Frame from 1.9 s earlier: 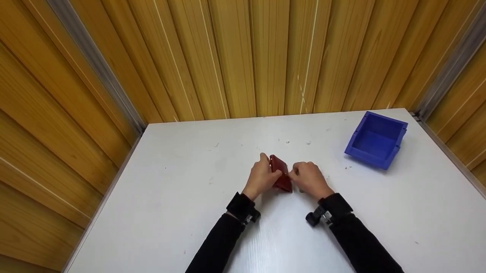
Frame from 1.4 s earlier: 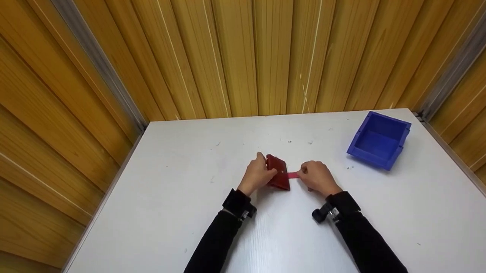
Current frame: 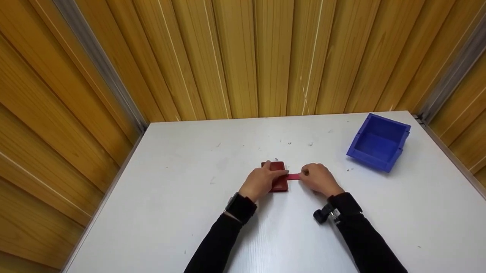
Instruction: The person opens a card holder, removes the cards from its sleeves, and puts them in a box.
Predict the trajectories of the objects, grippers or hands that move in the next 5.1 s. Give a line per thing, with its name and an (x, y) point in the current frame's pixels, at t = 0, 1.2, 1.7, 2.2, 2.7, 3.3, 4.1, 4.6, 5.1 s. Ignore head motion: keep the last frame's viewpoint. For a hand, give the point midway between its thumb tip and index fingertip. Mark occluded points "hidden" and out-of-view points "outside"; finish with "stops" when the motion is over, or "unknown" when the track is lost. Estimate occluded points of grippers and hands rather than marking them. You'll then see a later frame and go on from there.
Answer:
red card holder: (279, 177) (263, 179) (272, 178) (280, 177) (277, 177) (279, 178) (280, 185) (282, 185) (280, 178)
white card with red circles: hidden (281, 175) (281, 175) (281, 175) (281, 175) (288, 175) (289, 173) (276, 171) (268, 169)
left hand: (285, 176) (248, 172) (258, 173) (265, 172) (265, 171) (281, 177) (289, 176) (274, 175) (265, 172)
right hand: (306, 180) (307, 180) (319, 179) (324, 172) (298, 177) stops

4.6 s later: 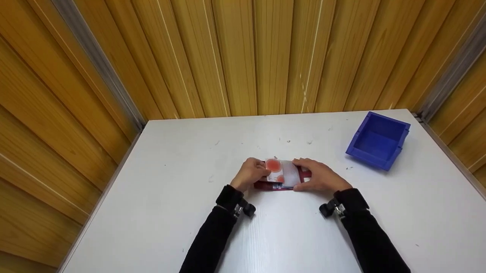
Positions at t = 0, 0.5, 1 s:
white card with red circles: (275, 170) (267, 168) (270, 156)
left hand: (273, 173) (264, 170) (267, 159)
right hand: (298, 177) (297, 177) (298, 156)

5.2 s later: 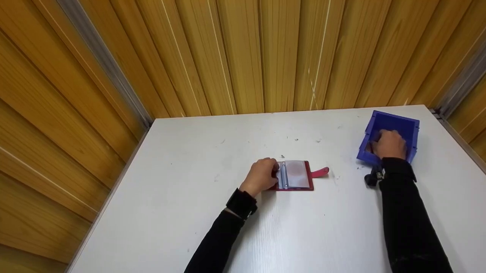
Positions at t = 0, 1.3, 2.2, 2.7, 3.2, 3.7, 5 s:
left hand: (281, 177) (281, 177) (280, 176) (281, 174) (283, 163) (281, 178) (297, 175)
right hand: (380, 143) (321, 143) (303, 178) (305, 177) (288, 186) (299, 177) (304, 176)

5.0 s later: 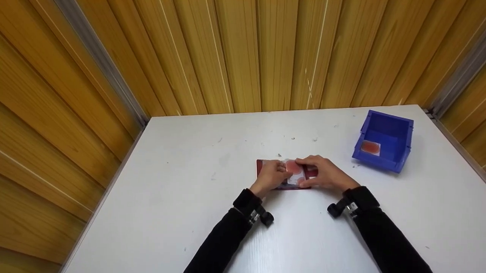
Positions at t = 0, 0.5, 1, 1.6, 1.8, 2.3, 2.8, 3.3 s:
white card with red circles: (295, 171) (290, 171) (277, 169) (268, 146) (270, 147) (284, 156) (293, 167) (300, 162)
left hand: (294, 174) (289, 174) (276, 172) (267, 149) (268, 151) (282, 160) (295, 172) (296, 169)
right hand: (301, 175) (301, 176) (301, 176) (301, 176) (301, 176) (302, 149) (302, 157) (311, 150)

